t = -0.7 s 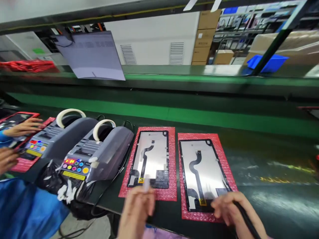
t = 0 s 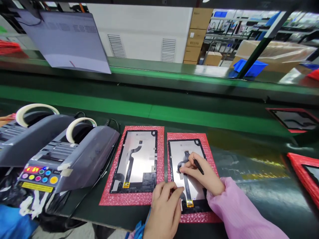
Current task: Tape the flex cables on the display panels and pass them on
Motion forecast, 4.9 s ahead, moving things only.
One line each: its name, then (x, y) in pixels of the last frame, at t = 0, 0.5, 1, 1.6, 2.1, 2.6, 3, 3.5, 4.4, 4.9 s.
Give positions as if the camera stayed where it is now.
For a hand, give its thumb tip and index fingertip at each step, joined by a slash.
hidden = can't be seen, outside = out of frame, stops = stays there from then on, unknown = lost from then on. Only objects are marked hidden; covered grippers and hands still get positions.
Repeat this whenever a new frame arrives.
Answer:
black tweezers: (198, 166) (191, 161) (207, 157) (216, 96) (212, 123) outside outside outside outside outside
display panel on red bubble sleeve: (189, 174) (189, 174) (190, 174) (193, 104) (191, 100) stops
display panel on red bubble sleeve: (310, 178) (310, 178) (310, 178) (310, 178) (310, 178) (310, 178) (310, 178) (310, 178) outside outside
left hand: (175, 201)/(187, 189) (181, 193)/(182, 179) (177, 192)/(183, 177) (135, 212)/(135, 201) (36, 215)/(43, 216) unknown
right hand: (180, 168)/(193, 167) (176, 159)/(187, 157) (201, 158)/(211, 157) (202, 93)/(212, 93) (203, 119)/(213, 122) outside outside outside outside outside

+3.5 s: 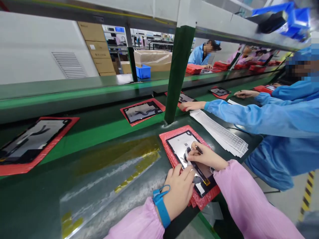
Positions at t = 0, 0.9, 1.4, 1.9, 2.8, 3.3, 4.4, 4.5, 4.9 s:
black tweezers: (198, 149) (211, 143) (208, 146) outside (71, 157) (89, 141) outside outside (130, 200)
display panel on red bubble sleeve: (192, 161) (196, 161) (195, 168) outside outside stops
display panel on red bubble sleeve: (143, 112) (143, 112) (143, 112) (143, 112) (99, 131) (69, 135) outside outside outside
left hand: (192, 184)/(196, 174) (171, 169)/(173, 171) (173, 169)/(172, 165) unknown
right hand: (186, 158)/(195, 151) (200, 143)/(213, 138) (191, 152)/(206, 142) unknown

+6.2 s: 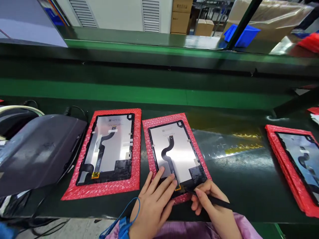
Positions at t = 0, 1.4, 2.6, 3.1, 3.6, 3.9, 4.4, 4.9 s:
black tweezers: (213, 200) (209, 200) hidden hidden hidden (179, 214) (231, 175) (194, 159)
left hand: (168, 198)/(179, 181) (170, 196)/(177, 190) outside outside (99, 216)/(112, 217) (132, 201)/(140, 203) outside/(165, 237) (167, 207)/(174, 190)

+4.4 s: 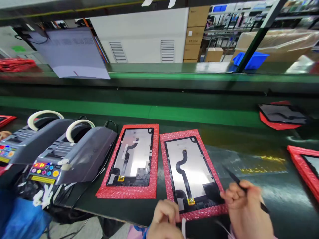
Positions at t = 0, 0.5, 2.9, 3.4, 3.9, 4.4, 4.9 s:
black tweezers: (245, 189) (208, 169) (156, 116) (178, 113) (191, 119) (211, 128) (225, 158)
display panel on red bubble sleeve: (190, 173) (190, 173) (117, 166) (123, 156) (127, 150) stops
display panel on red bubble sleeve: (282, 115) (282, 115) (282, 115) (282, 115) (223, 108) (201, 119) (193, 168)
white tape strip: (183, 227) (187, 185) (118, 175) (120, 157) (121, 147) stops
left hand: outside/(182, 236) (182, 213)/(189, 197) unknown
right hand: (237, 189)/(231, 191) (192, 178)/(207, 176) (141, 120)/(157, 118) (171, 119)/(172, 116) (242, 118)/(237, 118) (208, 134)/(209, 130) (212, 158)/(222, 158)

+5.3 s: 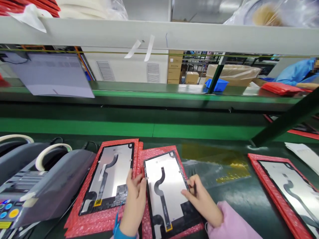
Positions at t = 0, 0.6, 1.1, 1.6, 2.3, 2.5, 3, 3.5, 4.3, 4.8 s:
black tweezers: (194, 186) (246, 184) (244, 188) (245, 189) (220, 210) (208, 230) outside outside (210, 237) (207, 227)
left hand: (143, 178)/(133, 170) (167, 226)/(176, 209) (167, 227)/(176, 209) (164, 234)/(178, 211) (166, 233)/(172, 208) outside/(171, 220) (161, 238)/(169, 223) (162, 237)/(169, 223) outside/(177, 228) outside
right hand: (183, 189)/(192, 188) (234, 178)/(234, 180) (228, 181)/(231, 185) (226, 184)/(229, 188) (206, 205)/(208, 211) (189, 224)/(193, 231) (181, 232)/outside (180, 232)/outside (191, 223)/(193, 228) unknown

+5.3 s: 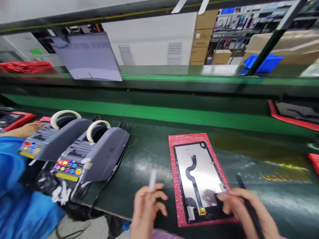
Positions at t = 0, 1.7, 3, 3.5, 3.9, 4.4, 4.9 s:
black tweezers: (250, 209) (202, 142) (242, 105) (294, 157) (246, 169) (239, 173) (244, 180)
display panel on red bubble sleeve: (199, 181) (192, 170) (186, 86) stops
display panel on red bubble sleeve: (297, 113) (297, 113) (223, 96) (181, 104) (176, 164) (177, 160) (177, 160)
left hand: (144, 201)/(147, 191) (184, 199)/(190, 182) (193, 157)/(197, 139) (182, 141)/(173, 126) (169, 163)/(166, 155) (177, 186)/(183, 170) (177, 187)/(181, 168)
right hand: (221, 199)/(221, 194) (196, 144)/(205, 140) (233, 98)/(231, 98) (273, 156)/(249, 139) (239, 161)/(230, 163) (223, 164)/(225, 173) (226, 171)/(228, 179)

